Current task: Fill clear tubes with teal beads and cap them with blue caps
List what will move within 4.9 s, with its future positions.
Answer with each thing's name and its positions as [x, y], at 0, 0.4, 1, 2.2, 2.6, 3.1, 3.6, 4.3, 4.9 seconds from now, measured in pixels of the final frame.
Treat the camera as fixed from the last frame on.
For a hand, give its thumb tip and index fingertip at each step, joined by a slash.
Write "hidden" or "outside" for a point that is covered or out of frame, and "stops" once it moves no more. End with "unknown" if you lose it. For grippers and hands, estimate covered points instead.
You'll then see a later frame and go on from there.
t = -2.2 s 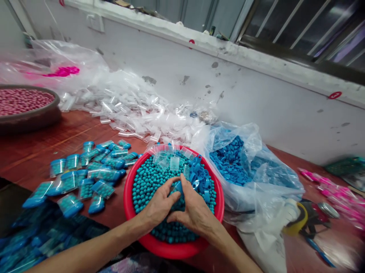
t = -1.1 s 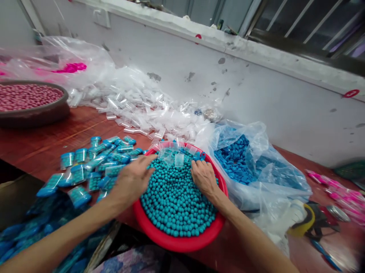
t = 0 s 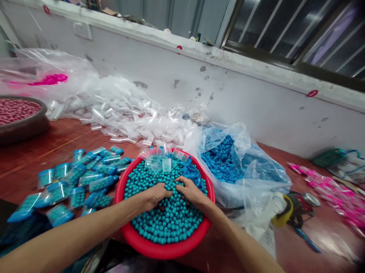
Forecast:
clear plastic tube: [167, 195] [163, 188] [163, 189] [161, 189] [161, 189] [163, 190] [165, 195] stops
blue cap: hidden hidden hidden [185, 169] [171, 184] [174, 188] [171, 186] stops
left hand: [176, 194]/[174, 194] [171, 193]/[171, 187] [172, 191]/[171, 189] [169, 186]/[166, 187] [167, 189]/[169, 185] [167, 191]/[169, 186] [171, 193]/[173, 188] [172, 191]/[175, 181] [170, 189]/[171, 183]
right hand: [180, 186]/[174, 184] [182, 192]/[176, 183] [183, 191]/[173, 183] [183, 177]/[181, 179] [176, 184]/[171, 180] [180, 191]/[175, 188] [176, 188]/[171, 186] [176, 187]/[172, 187] [176, 194]/[170, 191]

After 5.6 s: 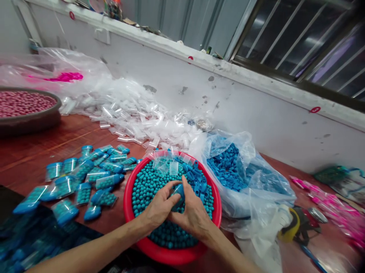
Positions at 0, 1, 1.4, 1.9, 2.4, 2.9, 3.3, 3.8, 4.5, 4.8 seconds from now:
clear plastic tube: [174, 168] [173, 166] [176, 179] [177, 188] [178, 199] [169, 196] [170, 197] [167, 195] [166, 193] [170, 195]
left hand: [182, 195]/[184, 185] [138, 171]/[139, 161] [176, 184]/[176, 173] [174, 211]/[176, 209] [181, 195]/[179, 192] [177, 192]/[173, 195] [177, 195]/[176, 196] [176, 189]/[172, 195] [173, 188]/[170, 189] [176, 194]/[174, 192]
right hand: [169, 214]/[181, 175] [173, 175]/[172, 162] [180, 180]/[181, 183] [191, 205]/[188, 202] [193, 195]/[187, 190] [187, 185]/[186, 177] [181, 198]/[179, 199] [181, 199]/[177, 195] [184, 195]/[183, 195] [182, 198]/[177, 187]

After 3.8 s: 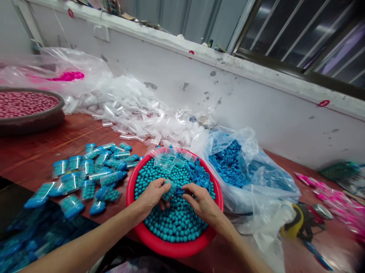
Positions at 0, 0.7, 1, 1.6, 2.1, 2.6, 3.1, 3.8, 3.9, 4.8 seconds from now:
clear plastic tube: [168, 190] [166, 189] [170, 191] [179, 192] [180, 196] [182, 193] [176, 194] [174, 194] [173, 193] [180, 197]
left hand: [176, 185]/[173, 190] [174, 184]/[171, 185] [177, 189]/[175, 188] [183, 194]/[182, 182] [184, 193]/[185, 184] [185, 188]/[185, 181] [182, 188]/[181, 182] [179, 187]/[179, 184] [179, 187]/[179, 184] [183, 190]/[186, 185]
right hand: [182, 195]/[178, 191] [185, 191]/[184, 191] [183, 193]/[178, 183] [188, 191]/[184, 191] [191, 195]/[185, 197] [190, 192]/[186, 192] [174, 214]/[176, 189] [175, 206]/[175, 193] [183, 200]/[178, 190] [172, 212]/[178, 181]

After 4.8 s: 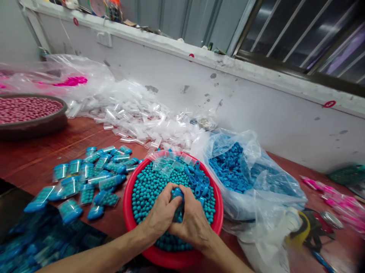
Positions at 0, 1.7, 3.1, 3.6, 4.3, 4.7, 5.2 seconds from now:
clear plastic tube: hidden hidden [169, 199] [173, 203] [176, 208] [176, 209] [176, 206]
blue cap: hidden hidden [179, 189] [178, 195] [181, 203] stops
left hand: [182, 196]/[184, 191] [184, 204]/[181, 201] [176, 200]/[174, 201] [179, 203]/[180, 194] [180, 207]/[183, 195] stops
right hand: [170, 219]/[177, 187] [189, 197]/[184, 196] [186, 191]/[180, 187] [184, 197]/[179, 196] [186, 210]/[183, 218] [187, 210]/[181, 213] [190, 202]/[189, 183]

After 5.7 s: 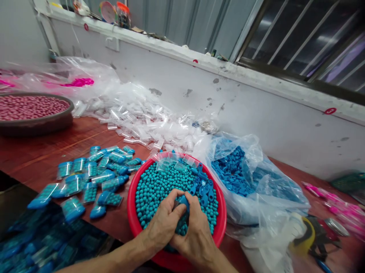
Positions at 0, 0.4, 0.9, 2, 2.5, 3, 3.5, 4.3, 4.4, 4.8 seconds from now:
clear plastic tube: [182, 211] [161, 194] hidden hidden hidden hidden hidden hidden hidden hidden
blue cap: [183, 202] [163, 189] hidden hidden hidden hidden hidden hidden hidden hidden
clear plastic tube: hidden hidden hidden [178, 195] [179, 195] [180, 195] [179, 202] [182, 205] [179, 205] [181, 209]
blue cap: hidden hidden hidden hidden [194, 185] [185, 189] [184, 196] [186, 202] [181, 199] [183, 199]
left hand: [184, 205]/[188, 199] [161, 190]/[164, 183] [155, 180]/[162, 168] [181, 199]/[181, 197] [187, 195]/[184, 194] [183, 198]/[182, 196] [182, 200]/[184, 189] [183, 204]/[186, 198] [182, 204]/[184, 194] [185, 207]/[188, 197]
right hand: [171, 225]/[181, 194] [170, 224]/[175, 192] [182, 172]/[179, 166] [197, 194]/[188, 188] [199, 188]/[194, 188] [192, 194]/[186, 187] [189, 202]/[186, 209] [190, 193]/[190, 188] [183, 204]/[185, 193] [171, 226]/[182, 193]

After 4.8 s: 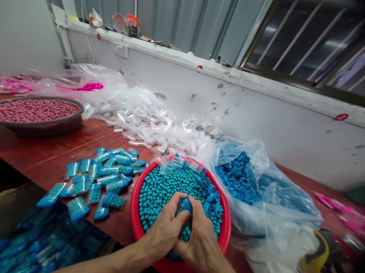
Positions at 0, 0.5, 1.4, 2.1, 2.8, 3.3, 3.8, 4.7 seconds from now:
clear plastic tube: [185, 215] [162, 196] hidden hidden hidden hidden hidden hidden
blue cap: [186, 205] [166, 192] hidden hidden hidden hidden hidden hidden
clear plastic tube: hidden hidden hidden hidden [174, 203] [183, 207] [185, 202] [176, 208]
left hand: [189, 213]/[192, 203] [164, 195]/[168, 186] [171, 180]/[180, 169] [171, 192]/[178, 182] [175, 214]/[178, 206] [188, 210]/[189, 206] [190, 205]/[191, 195] [184, 203]/[179, 202]
right hand: [174, 232]/[185, 198] [172, 229]/[176, 198] [179, 183]/[176, 181] [193, 180]/[190, 178] [194, 213]/[185, 192] [191, 200]/[187, 194] [196, 206]/[190, 195] [207, 206]/[205, 210]

